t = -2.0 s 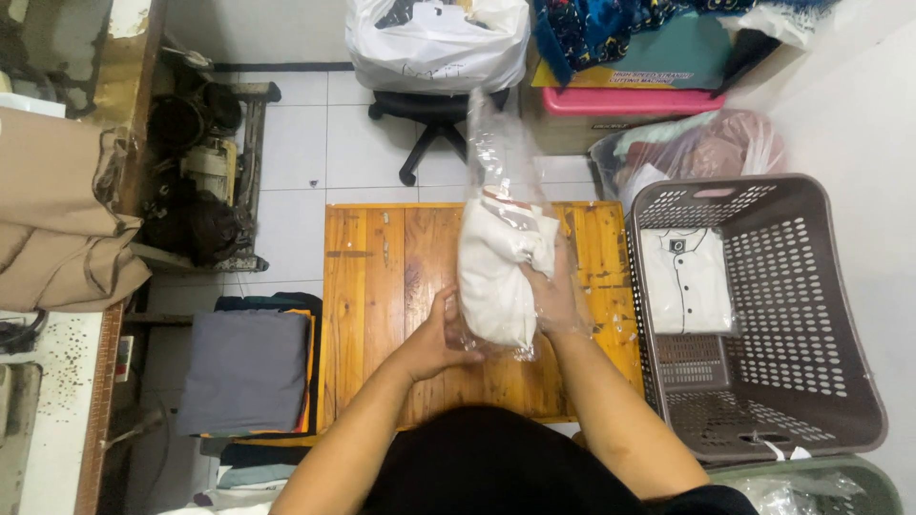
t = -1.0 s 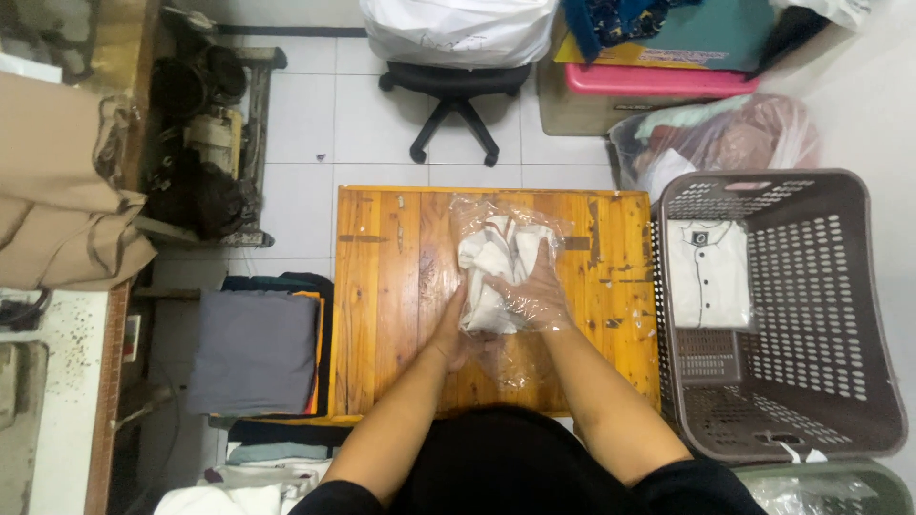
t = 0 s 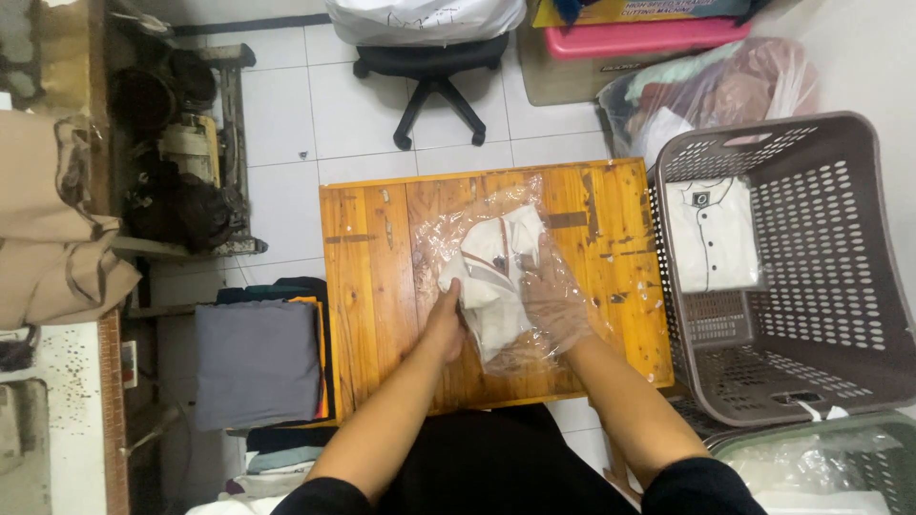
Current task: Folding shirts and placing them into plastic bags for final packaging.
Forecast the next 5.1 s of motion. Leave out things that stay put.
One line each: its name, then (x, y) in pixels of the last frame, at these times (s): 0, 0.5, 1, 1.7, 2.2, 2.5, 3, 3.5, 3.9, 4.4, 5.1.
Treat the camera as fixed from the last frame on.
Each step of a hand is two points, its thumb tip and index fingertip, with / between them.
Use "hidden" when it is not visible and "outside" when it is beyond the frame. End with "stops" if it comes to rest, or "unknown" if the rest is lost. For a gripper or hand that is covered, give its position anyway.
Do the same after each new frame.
white V-neck shirt: (495, 280) (500, 281) (516, 286) (523, 276) (520, 266) (522, 267) (521, 264) (520, 271) (523, 261) (529, 257) (514, 256)
clear plastic bag: (501, 283) (503, 278) (519, 283) (521, 284) (523, 285) (524, 284) (525, 283) (528, 285) (531, 275) (536, 277) (521, 282)
left hand: (458, 275)/(459, 275) (454, 284)/(461, 289) (462, 281)/(475, 287) (478, 279)/(459, 276) (488, 291)/(453, 272) (485, 295)/(462, 279) (514, 290)/(481, 248) (600, 335)/(619, 308) (625, 347)/(620, 346) (611, 338)/(599, 321) (489, 338)/(458, 306)
right hand: (522, 286)/(523, 258) (527, 274)/(532, 249) (534, 301)/(532, 273) (473, 313)/(494, 276) (508, 293)/(519, 252) (516, 263)/(555, 235) (514, 297)/(536, 262) (534, 333)/(555, 275) (541, 316)/(553, 268) (517, 321)/(519, 285) (488, 339)/(490, 298)

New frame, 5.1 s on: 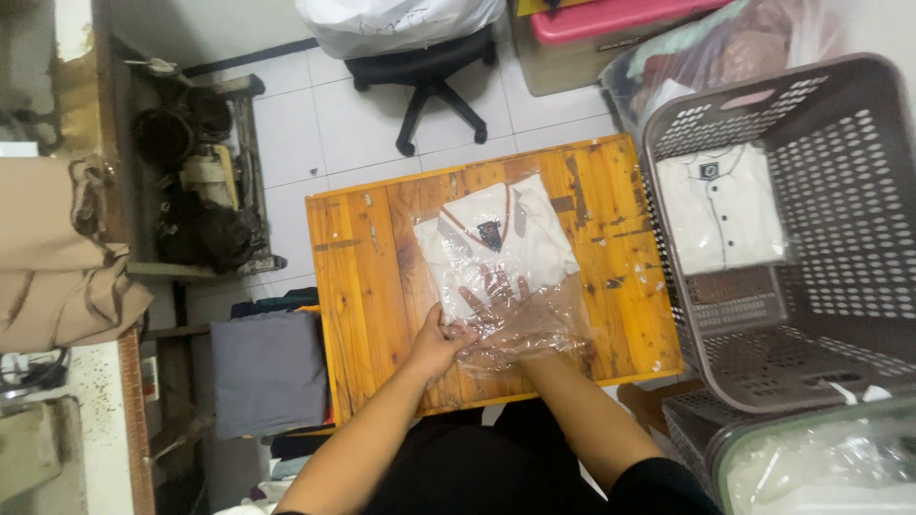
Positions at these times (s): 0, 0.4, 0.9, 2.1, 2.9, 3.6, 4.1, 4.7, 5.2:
white V-neck shirt: (495, 249) (493, 263) (487, 262) (500, 263) (500, 263) (502, 258) (510, 255) stops
clear plastic bag: (504, 275) (500, 296) (496, 296) (506, 282) (506, 291) (513, 275) (519, 283) (524, 282) (526, 289)
left hand: (472, 334)/(443, 304) (447, 324)/(428, 315) (491, 281)/(479, 246) (553, 325)/(558, 320) (566, 333)/(565, 329) (585, 354)/(587, 353) (532, 261)/(529, 234) (532, 260)/(526, 231) (537, 277)/(521, 235)
right hand: (476, 336)/(474, 293) (556, 408)/(553, 373) (502, 274)/(504, 242) (533, 339)/(537, 328) (538, 383)/(558, 352) (511, 258)/(531, 228) (533, 251)/(544, 221) (522, 245)/(551, 216) (525, 313)/(541, 266)

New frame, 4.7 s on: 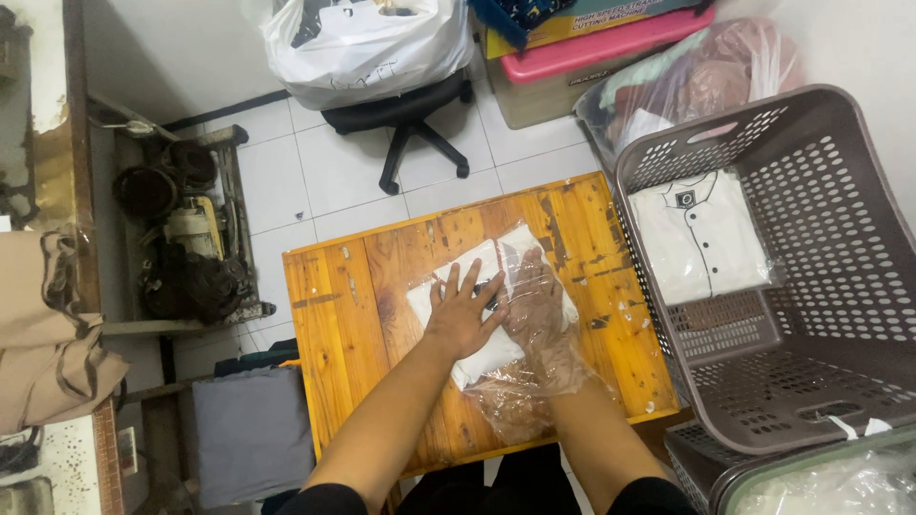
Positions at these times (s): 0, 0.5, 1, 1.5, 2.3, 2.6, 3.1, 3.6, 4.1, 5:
white V-neck shirt: (492, 303) (490, 307) (485, 317) (482, 309) (465, 321) (470, 354) (469, 331) (466, 320) (464, 310) (464, 319)
clear plastic bag: (504, 329) (505, 338) (504, 344) (499, 342) (475, 335) (467, 335) (464, 302) (460, 287) (457, 274) (458, 291)
left hand: (507, 310)/(501, 279) (513, 329)/(496, 284) (460, 341)/(423, 293) (449, 348)/(431, 350) (374, 373)/(389, 324) (385, 317)/(387, 319) (394, 282)/(388, 277) (384, 241)/(380, 234) (371, 223)/(369, 224) (382, 262)/(386, 261)
right hand: (500, 290)/(527, 258) (507, 360)/(520, 312) (622, 394)/(609, 396) (548, 310)/(559, 302) (539, 300)/(546, 283) (528, 295)/(527, 280) (519, 254)/(526, 241) (511, 203)/(515, 198) (508, 180)/(513, 178) (513, 231)/(514, 230)

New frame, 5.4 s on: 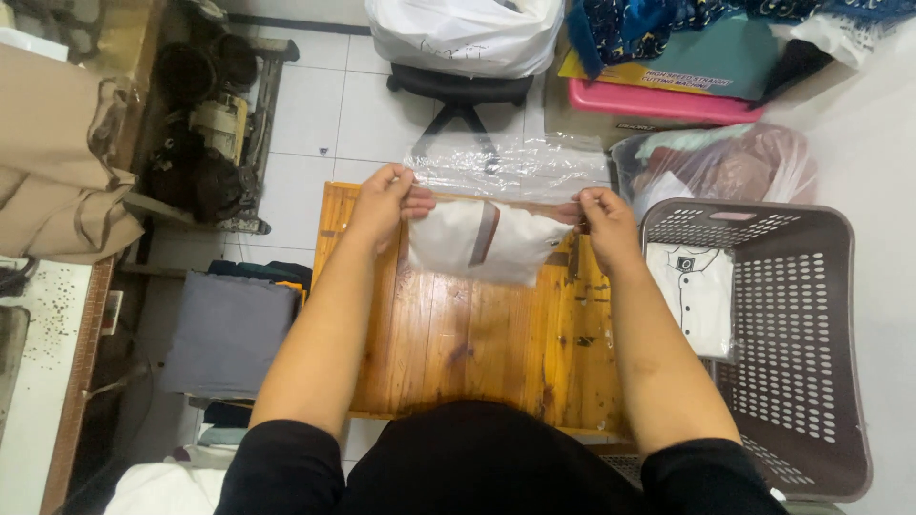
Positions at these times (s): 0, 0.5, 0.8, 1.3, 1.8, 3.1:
white V-neck shirt: (484, 240) (467, 281) (468, 291) (470, 285) (492, 317) (722, 278)
clear plastic bag: (488, 215) (468, 284) (468, 294) (470, 286) (492, 319) (721, 279)
left hand: (408, 175)/(414, 182) (393, 296)/(397, 300) (406, 311)/(407, 305) (404, 297)/(398, 290) (432, 291)/(434, 278) (716, 285)/(695, 270)
right hand: (586, 196)/(580, 199) (545, 302)/(541, 307) (533, 305)/(531, 307) (524, 284)/(537, 285) (555, 287)/(545, 303) (758, 285)/(759, 281)

